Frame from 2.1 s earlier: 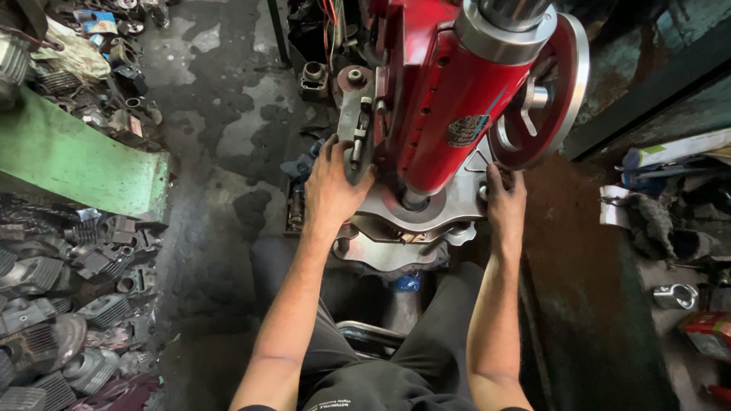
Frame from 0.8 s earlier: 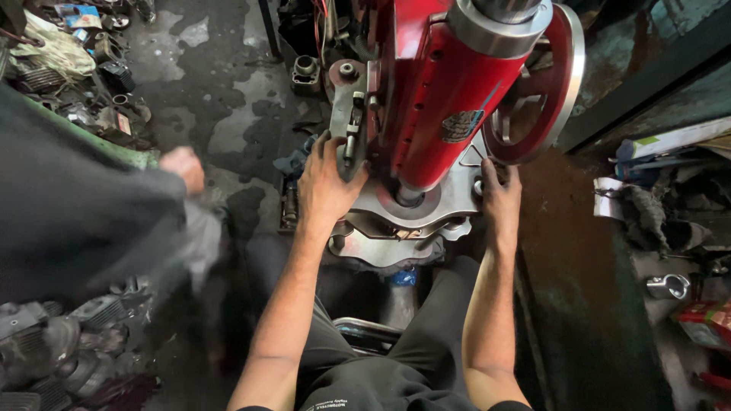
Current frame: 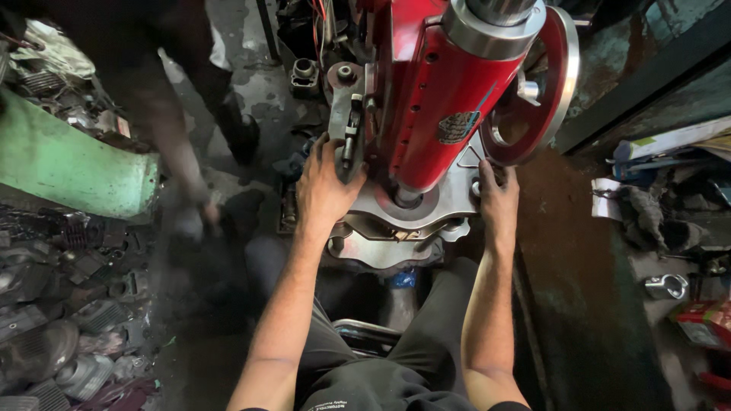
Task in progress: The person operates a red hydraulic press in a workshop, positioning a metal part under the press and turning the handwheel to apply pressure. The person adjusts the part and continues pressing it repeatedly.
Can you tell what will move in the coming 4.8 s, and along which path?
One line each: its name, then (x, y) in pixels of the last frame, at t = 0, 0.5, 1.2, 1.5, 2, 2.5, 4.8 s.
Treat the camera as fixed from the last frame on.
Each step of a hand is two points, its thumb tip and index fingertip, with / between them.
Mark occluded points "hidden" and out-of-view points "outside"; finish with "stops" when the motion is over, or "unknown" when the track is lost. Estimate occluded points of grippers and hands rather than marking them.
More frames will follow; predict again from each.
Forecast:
right hand: (484, 163)/(487, 158) (485, 163)/(487, 160) (485, 164)/(486, 160) (485, 163)/(486, 159) (486, 163)/(487, 160) (486, 164)/(488, 160) (475, 176)/(487, 169)

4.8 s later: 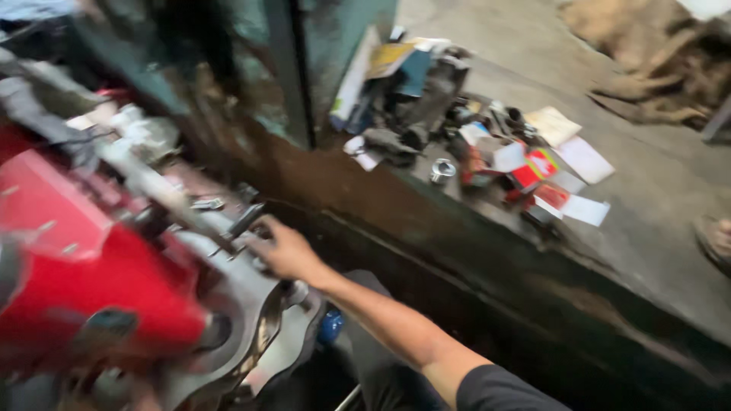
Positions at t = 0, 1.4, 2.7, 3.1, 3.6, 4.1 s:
right hand: (247, 245)/(253, 227) (245, 232)/(244, 220) stops

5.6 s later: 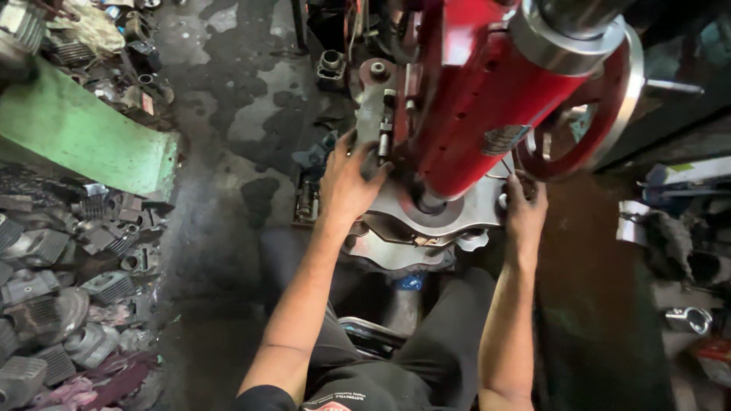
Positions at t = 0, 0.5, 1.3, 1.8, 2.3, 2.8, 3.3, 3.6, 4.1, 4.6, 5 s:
right hand: (513, 178)/(517, 172) (513, 180)/(516, 173) (513, 180)/(519, 171) (513, 181)/(523, 170) (514, 183)/(523, 170) (513, 182)/(514, 173) (513, 183)/(509, 174) (513, 182)/(507, 173) (513, 184)/(510, 178) (502, 191)/(512, 187) (505, 185)/(518, 180)

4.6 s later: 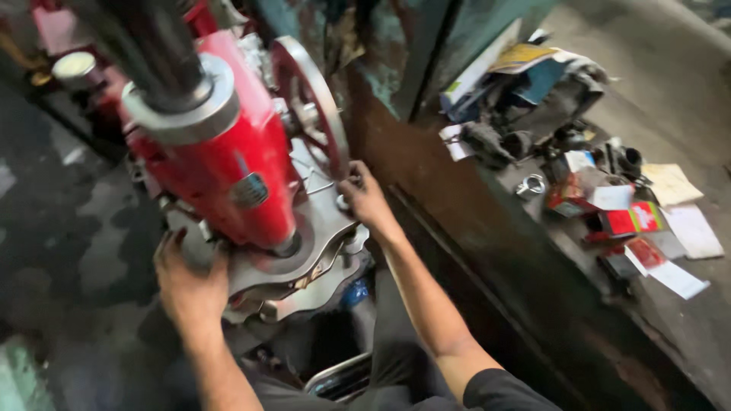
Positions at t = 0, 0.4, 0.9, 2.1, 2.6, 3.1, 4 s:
right hand: (338, 185)/(344, 175) (333, 180)/(343, 168) (332, 182)/(339, 157) (331, 181)/(338, 172) (340, 184)/(346, 172) (375, 190)/(372, 187) (380, 224)/(383, 216)

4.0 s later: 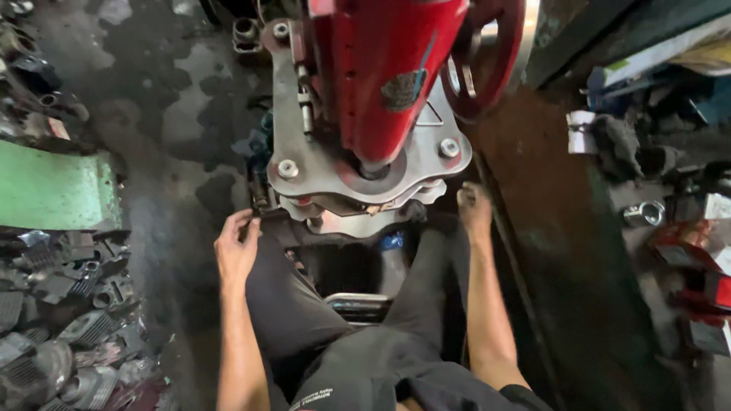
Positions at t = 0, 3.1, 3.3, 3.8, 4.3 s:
folded wad of banknotes: hidden outside outside (389, 254) (357, 272)
left hand: (256, 220)/(250, 212) (289, 127)/(270, 126) (287, 197)/(274, 192) (357, 297)/(353, 258) (298, 303)/(307, 285)
right hand: (459, 187)/(465, 180) outside outside (406, 249)/(404, 233) (378, 260)/(375, 240)

